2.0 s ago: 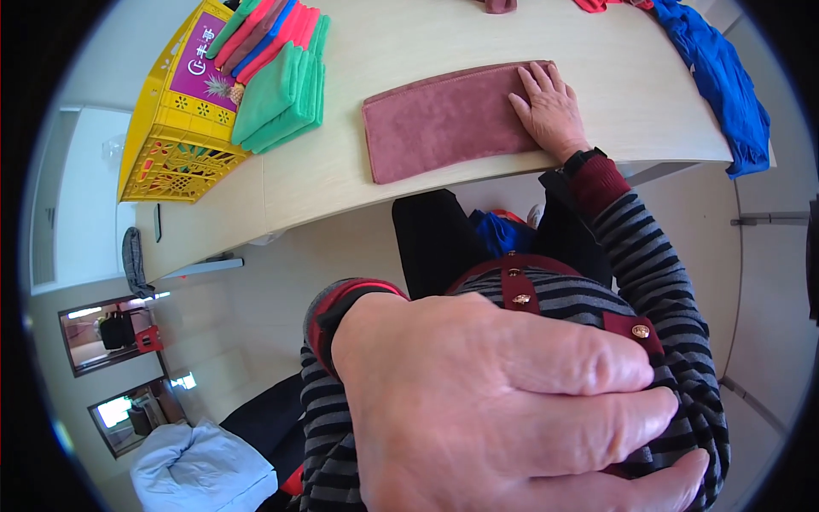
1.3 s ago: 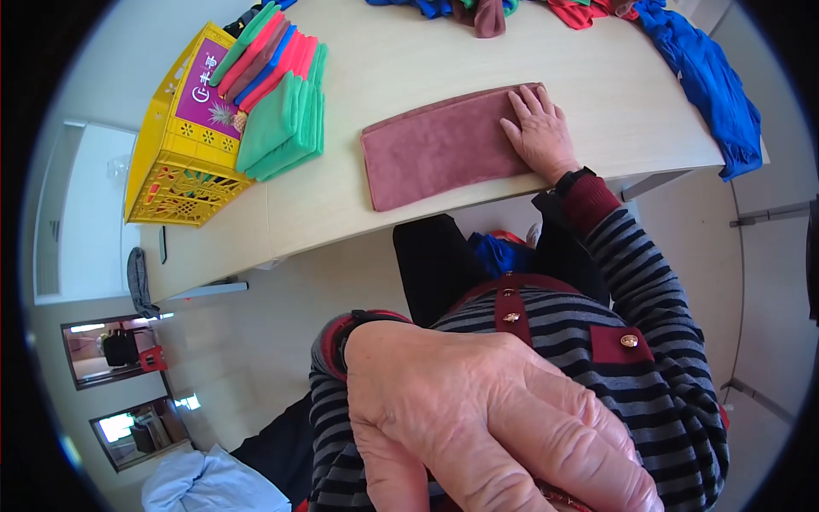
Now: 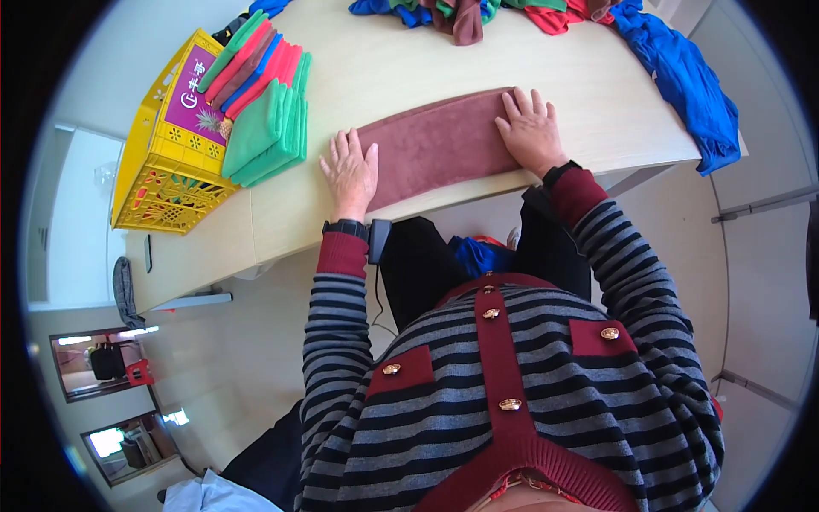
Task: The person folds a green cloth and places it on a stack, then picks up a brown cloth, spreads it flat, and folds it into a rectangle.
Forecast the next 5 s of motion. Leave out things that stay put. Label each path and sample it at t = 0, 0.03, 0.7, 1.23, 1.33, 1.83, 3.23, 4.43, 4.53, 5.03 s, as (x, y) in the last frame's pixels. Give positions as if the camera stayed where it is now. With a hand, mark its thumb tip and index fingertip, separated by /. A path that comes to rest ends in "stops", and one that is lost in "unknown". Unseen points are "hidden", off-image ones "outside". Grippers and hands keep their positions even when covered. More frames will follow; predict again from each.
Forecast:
brown cloth: (439, 145) (439, 145) (452, 140) (430, 148) (427, 147) (476, 138) (466, 141) stops
left hand: (381, 147)/(355, 128) (379, 148)/(352, 130) (364, 150)/(367, 146) (353, 123)/(357, 112) (357, 114)/(361, 107) (471, 111)/(459, 113) (449, 156)/(435, 120) (462, 172)/(445, 138) (460, 174)/(442, 140) (449, 207)/(448, 165)

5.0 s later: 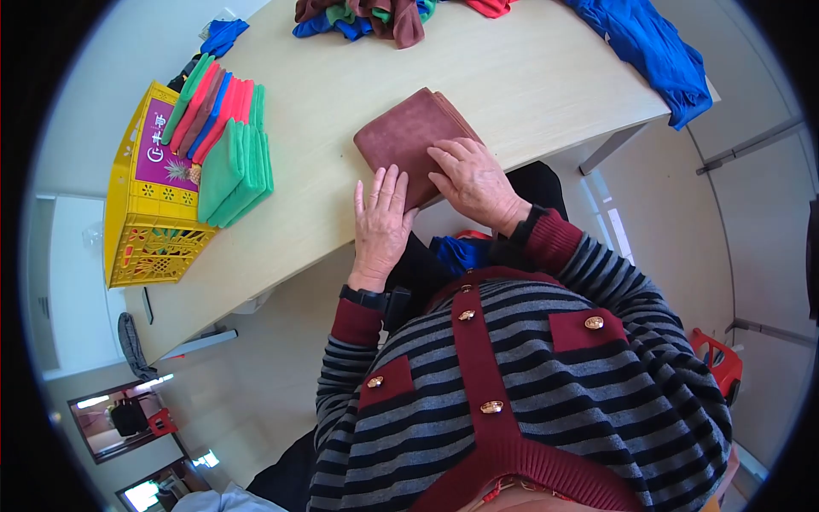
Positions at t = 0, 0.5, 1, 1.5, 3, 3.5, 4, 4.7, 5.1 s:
brown cloth: (416, 145) (413, 147) (426, 148) (408, 148) stops
left hand: (415, 213)/(404, 172) (424, 190)/(411, 161) (409, 152)/(393, 124) (375, 163)/(360, 143) (383, 186)/(357, 164) (386, 197)/(367, 172) (390, 183)/(369, 160) (426, 175)/(375, 143) (444, 190)/(389, 152)
right hand: (436, 172)/(432, 145) (409, 144)/(412, 117) (417, 149)/(427, 110) (405, 137)/(415, 103) (372, 181)/(362, 149) (376, 175)/(367, 149) (395, 141)/(389, 115) (413, 122)/(409, 97) (407, 130)/(401, 101)

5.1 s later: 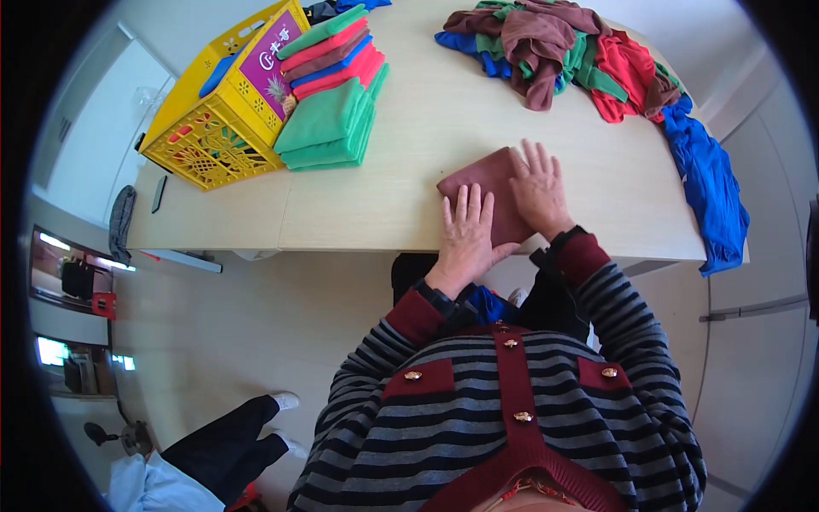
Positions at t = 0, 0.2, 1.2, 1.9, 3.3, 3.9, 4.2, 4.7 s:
left hand: (517, 245)/(489, 190) (518, 249)/(491, 196) (478, 255)/(462, 217) (487, 237)/(469, 198) (495, 235)/(472, 197) (514, 222)/(488, 183) (513, 217)/(487, 181) (523, 214)/(497, 181)
right hand: (509, 179)/(515, 153) (478, 196)/(474, 169) (523, 175)/(530, 154) (485, 198)/(484, 171) (494, 183)/(487, 159) (501, 176)/(499, 153) (500, 175)/(498, 153) (507, 181)/(507, 158)

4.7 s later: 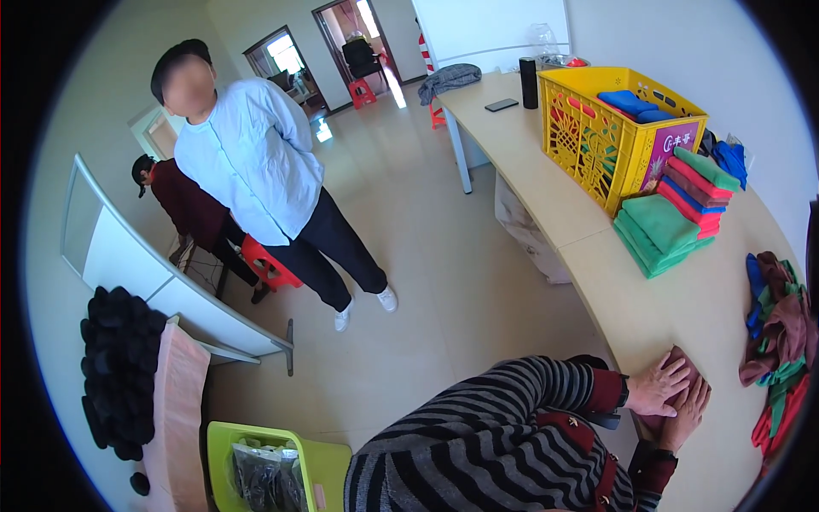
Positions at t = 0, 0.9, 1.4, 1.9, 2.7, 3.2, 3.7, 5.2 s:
brown cloth: (672, 389) (672, 389) (629, 370) (671, 205) (669, 215) stops
brown cloth: (786, 328) (786, 328) (786, 328) (786, 328) (786, 328) (786, 328) (786, 328) (707, 379)
left hand: (673, 416)/(687, 382) (627, 407)/(619, 403) (628, 357)/(635, 356) (663, 192)/(666, 199) (675, 344)/(678, 340) (652, 411)/(677, 397) (650, 411)/(676, 394) (722, 288)/(723, 287)
right hand: (687, 390)/(702, 378) (674, 399)/(692, 383) (656, 394)/(676, 379) (660, 422)/(681, 410) unknown

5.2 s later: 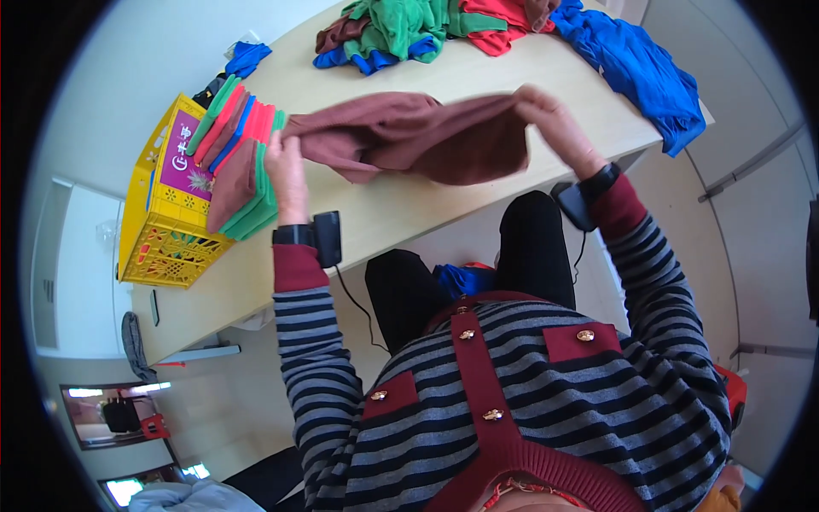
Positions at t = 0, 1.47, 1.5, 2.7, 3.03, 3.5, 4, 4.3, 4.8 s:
brown cloth: (409, 136) (413, 167) (409, 168) (395, 94) (421, 118) (424, 159) (429, 164) stops
left hand: (295, 133)/(298, 128) (295, 232)/(294, 226) (272, 228)/(271, 223) (178, 159)/(182, 151) (233, 225)/(236, 214) (272, 247)/(277, 239) (280, 271)/(284, 264) (278, 246)/(280, 238) (281, 282)/(281, 274)
right hand: (513, 108)/(503, 104) (520, 96)/(524, 101) (522, 99)/(526, 104) (634, 30)/(624, 27) (618, 83)/(610, 82) (587, 118)/(579, 119) (599, 145)/(592, 145) (575, 117)/(567, 115) (596, 144)/(589, 142)

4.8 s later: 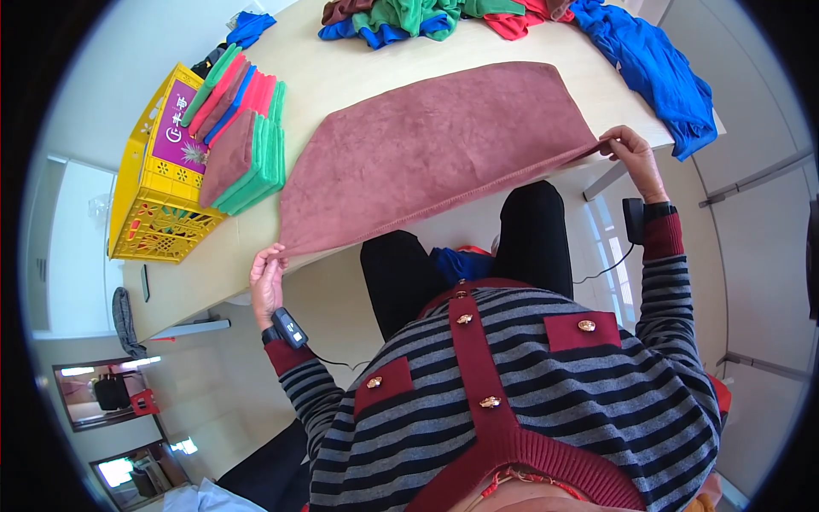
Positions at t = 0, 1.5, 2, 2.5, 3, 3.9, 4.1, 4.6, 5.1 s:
brown cloth: (435, 151) (413, 173) (410, 141) (400, 119) (390, 92) (422, 25) (425, 108) (418, 135) (400, 146)
left hand: (276, 262)/(276, 253) (380, 146)/(375, 136) (421, 249)/(417, 241) (244, 203)/(230, 206) (193, 157)/(184, 150) (293, 39)/(296, 34) (309, 143)/(312, 133) (385, 226)/(381, 221) (355, 239)/(355, 235)
right hand: (609, 142)/(602, 139) (397, 136)/(382, 133) (400, 25)/(396, 20) outside outside (551, 34)/(545, 25) (437, 176)/(432, 171) (419, 209)/(412, 205) (507, 145)/(494, 140)

